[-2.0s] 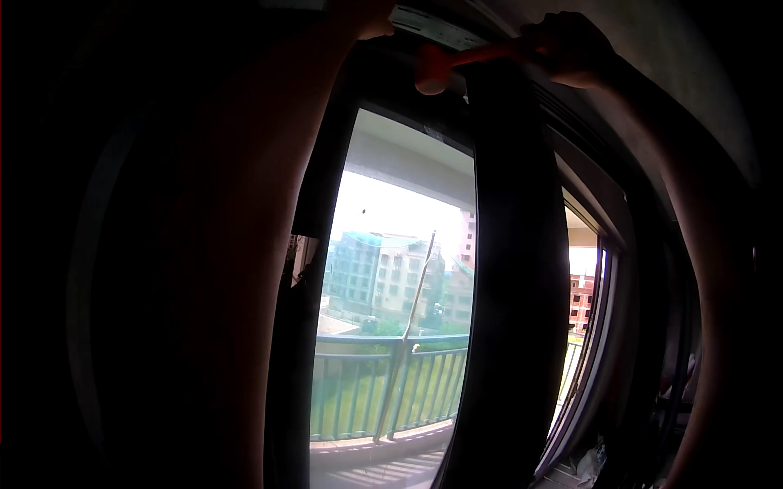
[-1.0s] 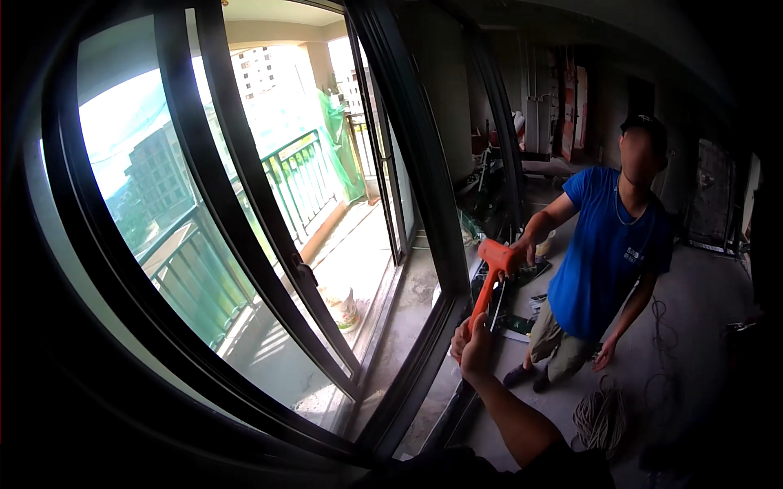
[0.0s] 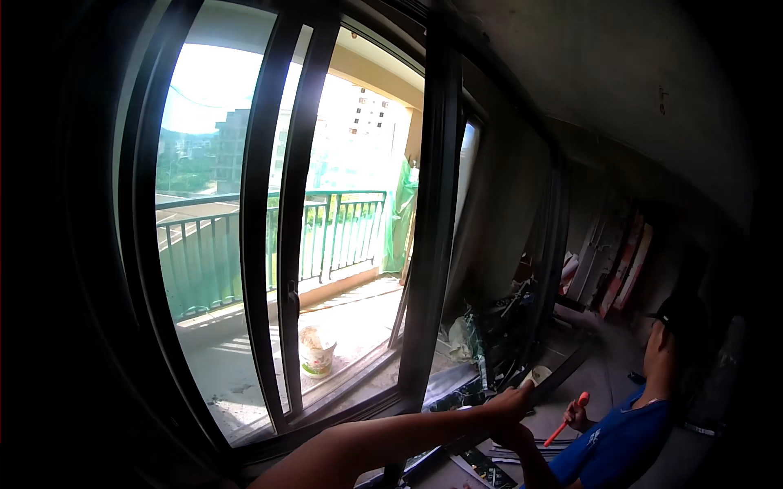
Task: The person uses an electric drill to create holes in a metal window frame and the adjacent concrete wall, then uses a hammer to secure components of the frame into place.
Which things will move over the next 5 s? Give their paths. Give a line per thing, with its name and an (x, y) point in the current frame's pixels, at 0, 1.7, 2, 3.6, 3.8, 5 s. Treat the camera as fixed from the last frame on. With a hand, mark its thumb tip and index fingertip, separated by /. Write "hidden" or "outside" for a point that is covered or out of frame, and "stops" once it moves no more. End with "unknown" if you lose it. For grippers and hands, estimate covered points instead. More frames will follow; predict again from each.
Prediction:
corded electric drill: hidden outside outside (70, 257) hidden hidden
left hand: (526, 397)/(522, 389) outside outside (62, 117)/(69, 146) unknown
right hand: (463, 481)/(459, 480) outside outside (35, 219)/(33, 203) unknown

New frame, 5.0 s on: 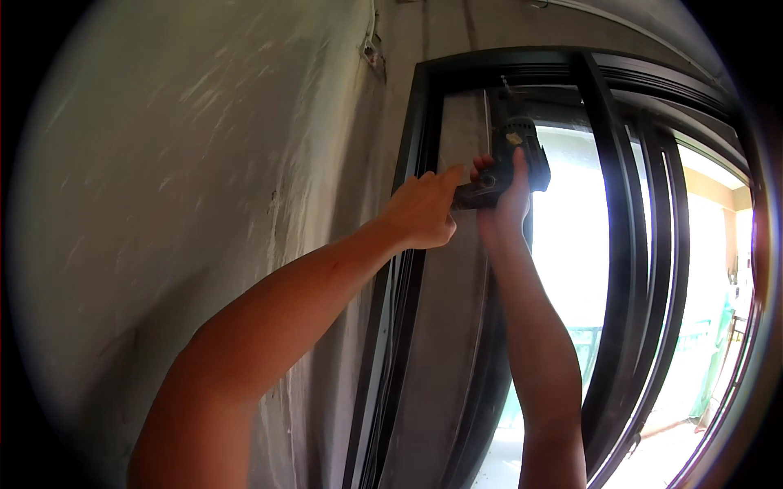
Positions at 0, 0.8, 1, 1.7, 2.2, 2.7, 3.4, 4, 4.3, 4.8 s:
corded electric drill: (516, 156) (505, 145) (508, 141) (503, 124) (498, 124) (485, 126) (480, 121) (478, 119) stops
left hand: (455, 212)/(458, 168) (452, 181)/(454, 159) (456, 173)/(453, 154) (458, 164)/(450, 147) (450, 163)/(442, 150) (436, 165)/(430, 150) (434, 160)/(421, 153) (436, 161)/(419, 153) (434, 160)/(419, 150) (431, 153)/(413, 145)
right hand: (522, 150)/(495, 156) (511, 141)/(489, 140) (511, 136)/(493, 134) (506, 119)/(489, 121) (501, 117)/(482, 123) (484, 119)/(471, 121) (476, 113)/(465, 118) stops

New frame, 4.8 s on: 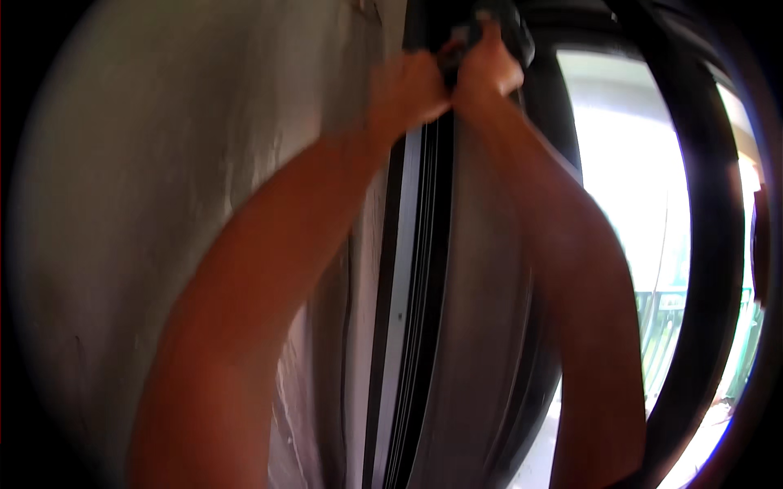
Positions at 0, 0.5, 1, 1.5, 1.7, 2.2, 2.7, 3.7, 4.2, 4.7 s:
corded electric drill: (495, 34) (496, 36) (497, 38) (501, 30) (499, 36) hidden hidden (512, 22) (514, 63) (632, 117)
left hand: (450, 88)/(426, 82) (470, 74)/(435, 66) (451, 94)/(431, 85) (458, 86)/(435, 80) (456, 88)/(436, 83) (471, 81)/(444, 72) (470, 79)/(435, 72) (470, 67)/(449, 63) (454, 113)/(444, 99) (545, 190)/(546, 163)
right hand: (488, 22)/(481, 42) (497, 13)/(479, 31) (485, 27)/(479, 45) (489, 22)/(482, 41) (486, 25)/(480, 46) (493, 19)/(480, 38) (487, 18)/(477, 38) (498, 10)/(497, 27) (508, 51)/(501, 62) (639, 104)/(602, 108)

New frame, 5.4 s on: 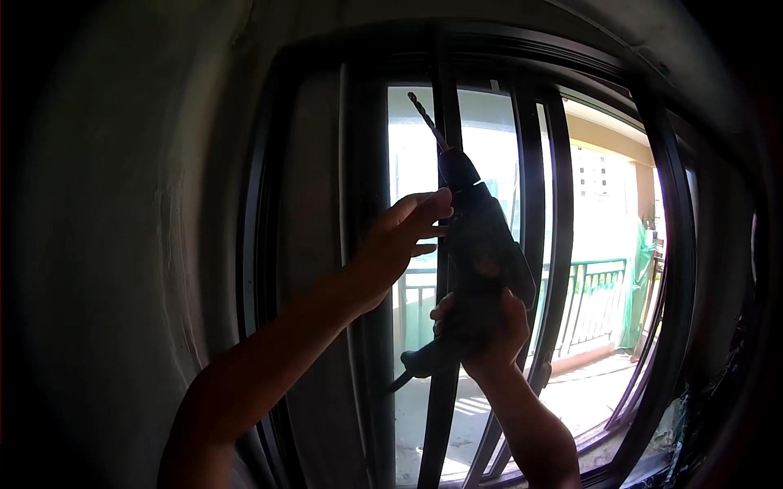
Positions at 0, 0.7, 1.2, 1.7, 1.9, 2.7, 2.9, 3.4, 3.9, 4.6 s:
corded electric drill: (480, 257) outside outside outside outside outside outside outside outside outside
left hand: (439, 197)/(443, 202) outside outside outside outside outside outside outside outside outside
right hand: (510, 287)/(458, 280) outside outside outside outside outside outside outside outside outside

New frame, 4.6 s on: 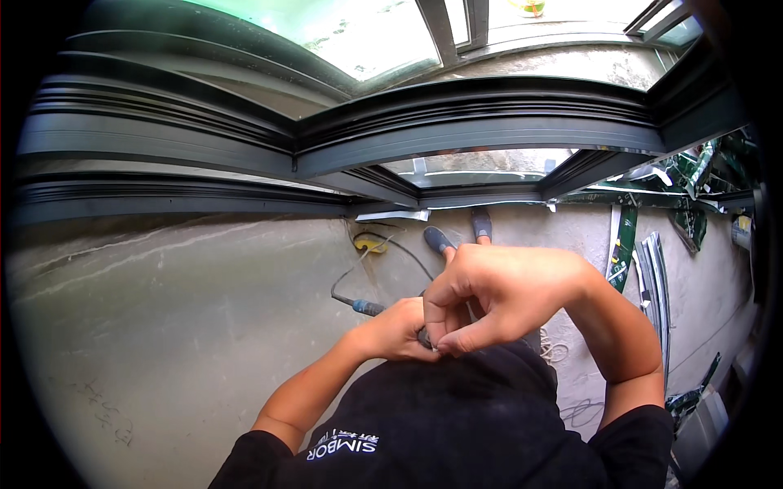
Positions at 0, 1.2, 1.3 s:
corded electric drill: (422, 335) (408, 328) (399, 326)
left hand: (441, 355)/(451, 334) (429, 341)/(428, 334) (421, 338)/(421, 332)
right hand: (450, 350)/(450, 345) (466, 299)/(449, 272) (460, 315)/(435, 284)

